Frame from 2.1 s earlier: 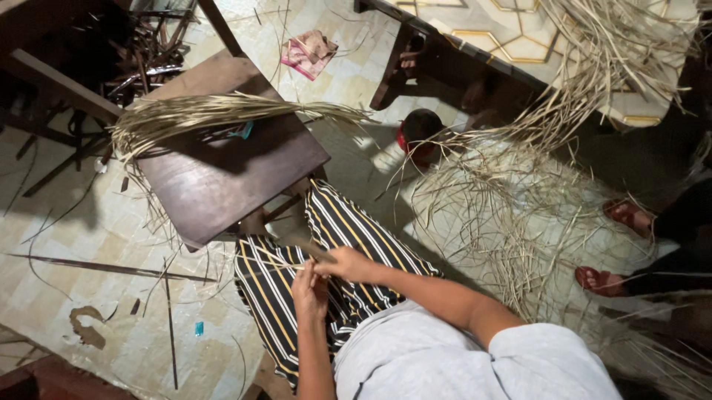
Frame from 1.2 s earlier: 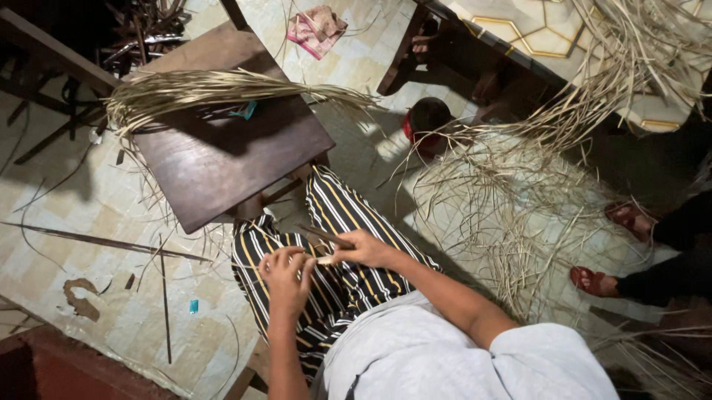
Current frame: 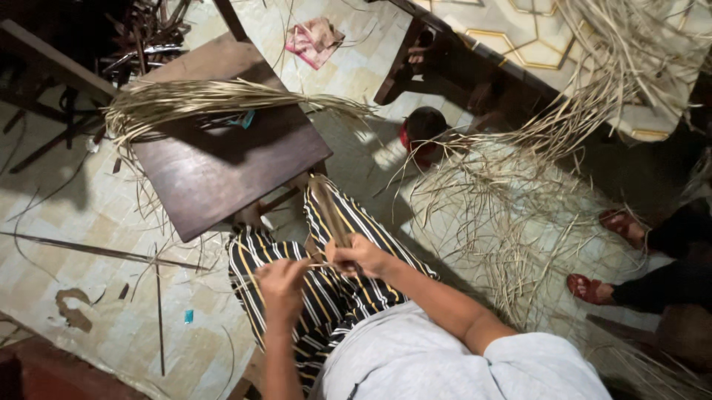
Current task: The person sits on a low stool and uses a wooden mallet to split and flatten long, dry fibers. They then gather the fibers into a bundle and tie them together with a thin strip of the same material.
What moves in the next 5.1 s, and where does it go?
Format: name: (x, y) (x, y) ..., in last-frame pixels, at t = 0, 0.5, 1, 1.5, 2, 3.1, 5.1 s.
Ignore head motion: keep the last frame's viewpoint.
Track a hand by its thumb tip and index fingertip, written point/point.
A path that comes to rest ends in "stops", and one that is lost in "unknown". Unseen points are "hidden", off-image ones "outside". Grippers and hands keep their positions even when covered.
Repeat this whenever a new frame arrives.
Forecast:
flat wooden stick tool: (335, 226) (308, 213) (286, 240) (383, 256) (377, 263) (311, 261) (318, 281)
split pale fiber strip: (300, 267) (266, 289) (266, 314) (293, 330) (287, 351) (275, 320) (308, 300)
left hand: (301, 264)/(304, 264) (247, 295)/(248, 282) (277, 286)/(284, 284) (354, 321)/(362, 301) (335, 342)/(353, 343) (291, 296)/(300, 300) (312, 305)/(321, 312)
right hand: (328, 252)/(333, 253) (304, 249)/(315, 252) (303, 250)/(303, 260) (383, 291)/(391, 298) (393, 271)/(407, 313) (324, 286)/(336, 288) (333, 301)/(328, 296)

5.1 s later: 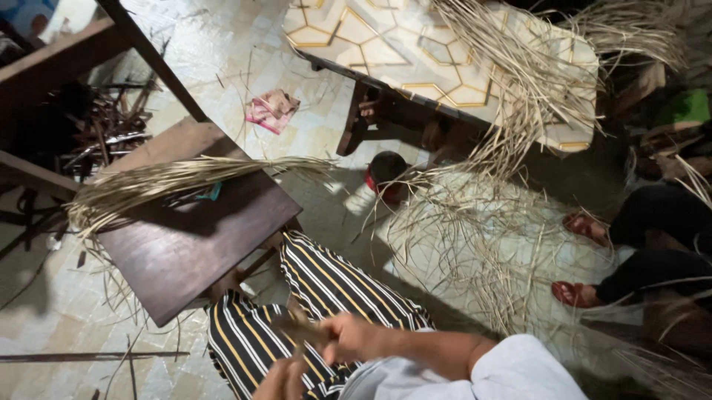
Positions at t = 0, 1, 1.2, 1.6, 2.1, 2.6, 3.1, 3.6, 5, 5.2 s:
flat wooden stick tool: (305, 331) (413, 236) (318, 328) (358, 255) (402, 185) (309, 286) (313, 301) (325, 293) (402, 205) (412, 193)
split pale fiber strip: (298, 353) (228, 386) (293, 374) (331, 308) (318, 249) (282, 278) (273, 288) (279, 292) outside (239, 333)
left hand: (302, 357)/(313, 363) (240, 395)/(235, 393) (317, 375)/(313, 363) (312, 356)/(323, 349) (257, 361)/(251, 340) (285, 323)/(267, 308) (285, 329)/(290, 329) (291, 334)/(290, 327) outside outside
right hand: (323, 349)/(318, 345) (415, 261)/(406, 217) (308, 337)/(289, 349) (350, 254)/(335, 253) (395, 200)/(395, 180) (305, 308)/(307, 305) (293, 305)/(290, 304) (309, 299)/(307, 308) (388, 196)/(408, 212) (400, 187)/(413, 195)

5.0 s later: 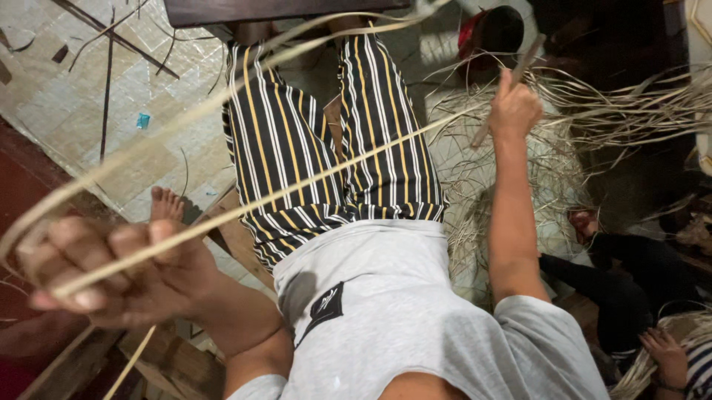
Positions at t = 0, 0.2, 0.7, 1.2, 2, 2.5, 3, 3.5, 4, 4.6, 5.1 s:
flat wooden stick tool: (507, 91) (535, 87) (367, 134) (461, 73) (412, 145) (384, 150) (361, 139) (415, 88) (483, 80) (389, 139) (400, 111)
split pale fiber strip: (278, 194) (301, 106) (342, 74) (373, 170) (347, 106) (329, 106) (389, 96) (381, 153) (325, 202) (397, 82) (383, 146)
left hand: (133, 346)/(94, 280) (217, 211)/(225, 189) (347, 153)/(341, 154) (322, 226)/(314, 241) (332, 159)/(327, 152) (346, 167)/(343, 161) (354, 165)/(352, 171) (351, 217)/(346, 231) (187, 301)/(207, 298) (368, 171)/(352, 177) (380, 178)/(359, 199)
right hand: (505, 69)/(503, 104) (534, 69)/(530, 89) (350, 124)/(348, 143) (452, 56)/(454, 91) (404, 140)/(368, 147) (365, 152)/(346, 146) (340, 140)/(367, 151) (401, 72)/(418, 104) (477, 62)/(484, 92) (364, 145)/(372, 153) (374, 105)/(393, 121)

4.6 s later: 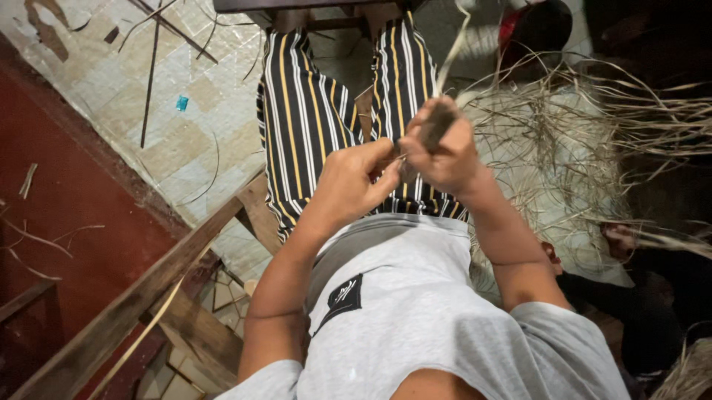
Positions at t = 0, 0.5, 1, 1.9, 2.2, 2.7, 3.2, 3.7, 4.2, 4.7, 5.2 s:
flat wooden stick tool: (428, 136) (441, 108) (518, 62) (415, 124) (427, 97) (464, 67) (497, 72) (465, 134) (434, 128) (502, 89) (448, 120)
split pale fiber strip: (443, 78) (422, 142) (379, 202) (425, 83) (407, 145) (384, 185) (320, 201) (412, 83) (398, 74) (366, 105) (374, 103)
left hand: (406, 167)/(389, 172) (418, 175)/(394, 195) (258, 313)/(247, 306) (400, 167)/(375, 180) (409, 213)/(372, 228) (311, 302)/(281, 296) (140, 329)/(140, 321) (387, 158)/(395, 160) (386, 153)/(386, 160) (261, 142)/(273, 154) (413, 130)/(406, 137)
right hand: (403, 140)/(409, 149) (416, 100)/(434, 118) (513, 40)/(514, 78) (394, 128)/(403, 143) (399, 94)/(427, 111) (452, 48)/(469, 85) (489, 47)/(503, 82) (419, 131)/(428, 129) (402, 121)/(401, 120) (489, 64)/(482, 66) (421, 117)/(415, 115)

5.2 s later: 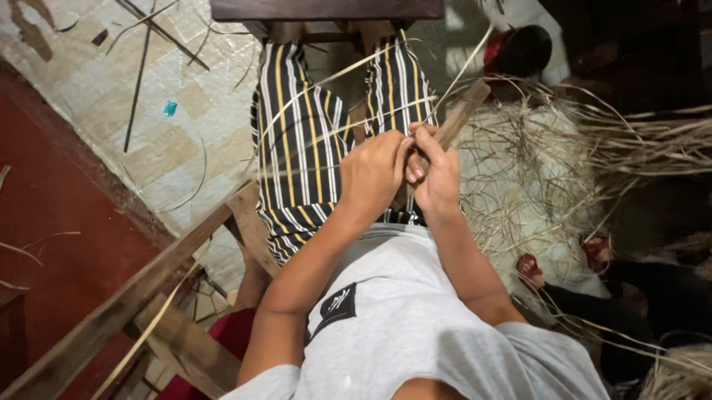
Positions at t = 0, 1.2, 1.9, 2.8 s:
flat wooden stick tool: (443, 136) (469, 103) (539, 105) (453, 117)
split pale fiber strip: (373, 117) (394, 166) (407, 141) (402, 189)
left hand: (411, 143)/(403, 150) (369, 210)/(368, 227) (351, 191)/(357, 202) (381, 245)/(361, 260)
right hand: (417, 132)/(411, 130) (470, 77)/(471, 73) (548, 79)/(518, 85) (434, 110)/(440, 139)

